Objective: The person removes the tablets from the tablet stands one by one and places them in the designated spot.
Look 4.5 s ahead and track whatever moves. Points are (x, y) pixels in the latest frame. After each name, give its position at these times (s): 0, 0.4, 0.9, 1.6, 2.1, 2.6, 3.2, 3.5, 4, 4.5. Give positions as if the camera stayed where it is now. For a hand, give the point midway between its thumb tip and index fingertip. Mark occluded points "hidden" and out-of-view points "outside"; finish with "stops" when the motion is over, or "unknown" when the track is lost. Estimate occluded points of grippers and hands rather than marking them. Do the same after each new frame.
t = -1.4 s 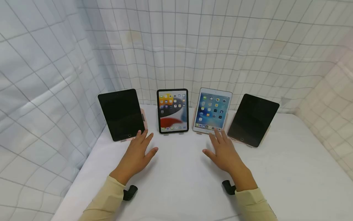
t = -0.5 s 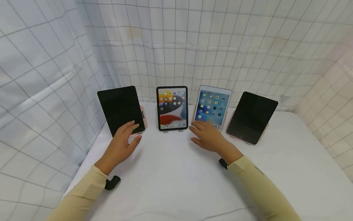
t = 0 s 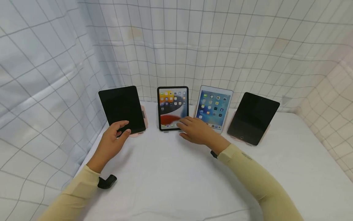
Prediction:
left hand: (125, 126) (119, 122) (112, 114) (105, 106) (98, 104) (96, 101) (96, 100) (95, 101) (94, 102) (94, 104)
right hand: (173, 130) (165, 127) (156, 122) (142, 113) (138, 104) (135, 102) stops

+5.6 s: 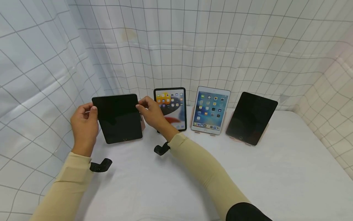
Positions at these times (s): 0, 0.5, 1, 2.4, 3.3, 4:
black tablet with dark screen: (119, 118) (119, 123) (118, 130) (118, 151) (119, 160) (116, 163)
left hand: (90, 105) (90, 109) (87, 116) (89, 133) (94, 140) (95, 143)
right hand: (132, 105) (133, 107) (131, 113) (132, 127) (133, 137) (132, 142)

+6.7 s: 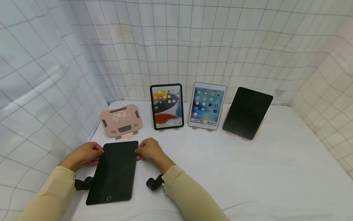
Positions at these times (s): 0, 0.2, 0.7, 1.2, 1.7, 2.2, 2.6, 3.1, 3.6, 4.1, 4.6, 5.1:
left hand: (97, 152) (97, 152) (97, 153) (97, 153) (97, 153) (97, 153) (98, 146) (119, 128) (135, 111) (143, 102) (144, 97) (145, 95)
right hand: (132, 151) (131, 152) (132, 151) (132, 152) (132, 152) (132, 152) (139, 145) (154, 128) (171, 110) (175, 97) (176, 93) (176, 92)

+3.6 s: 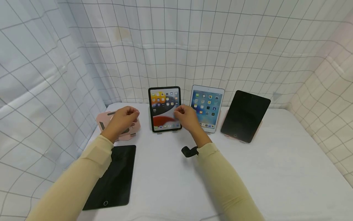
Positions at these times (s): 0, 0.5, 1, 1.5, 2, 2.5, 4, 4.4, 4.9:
black-framed tablet with colorful screen: (165, 109) (165, 109) (165, 109) (165, 109) (165, 109) (165, 110) (168, 127) (166, 133) (163, 140)
left hand: (133, 113) (141, 104) (143, 99) (143, 97) (143, 98) (143, 98) (143, 114) (141, 119) (138, 123)
right hand: (169, 112) (174, 100) (174, 96) (175, 94) (176, 94) (176, 96) (182, 110) (179, 115) (176, 121)

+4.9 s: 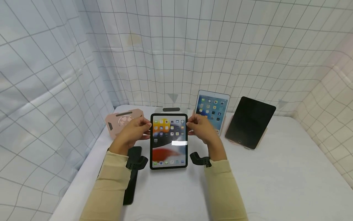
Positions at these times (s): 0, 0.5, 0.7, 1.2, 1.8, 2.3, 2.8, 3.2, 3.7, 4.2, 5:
black-framed tablet with colorful screen: (169, 141) (166, 147) (165, 150) (161, 155) (159, 161) (157, 166) (154, 169) (154, 172) stops
left hand: (146, 125) (144, 130) (143, 133) (139, 138) (137, 144) (135, 148) (134, 151) (133, 154) stops
right hand: (182, 124) (179, 129) (178, 132) (173, 137) (171, 142) (169, 146) (168, 151) (168, 153) stops

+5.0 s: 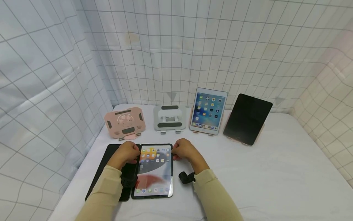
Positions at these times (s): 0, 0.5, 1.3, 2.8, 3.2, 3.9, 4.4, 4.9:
left hand: (133, 152) (134, 153) (134, 152) (179, 112) (184, 102) (190, 97) stops
right hand: (167, 152) (167, 152) (168, 152) (215, 116) (222, 105) (222, 101) stops

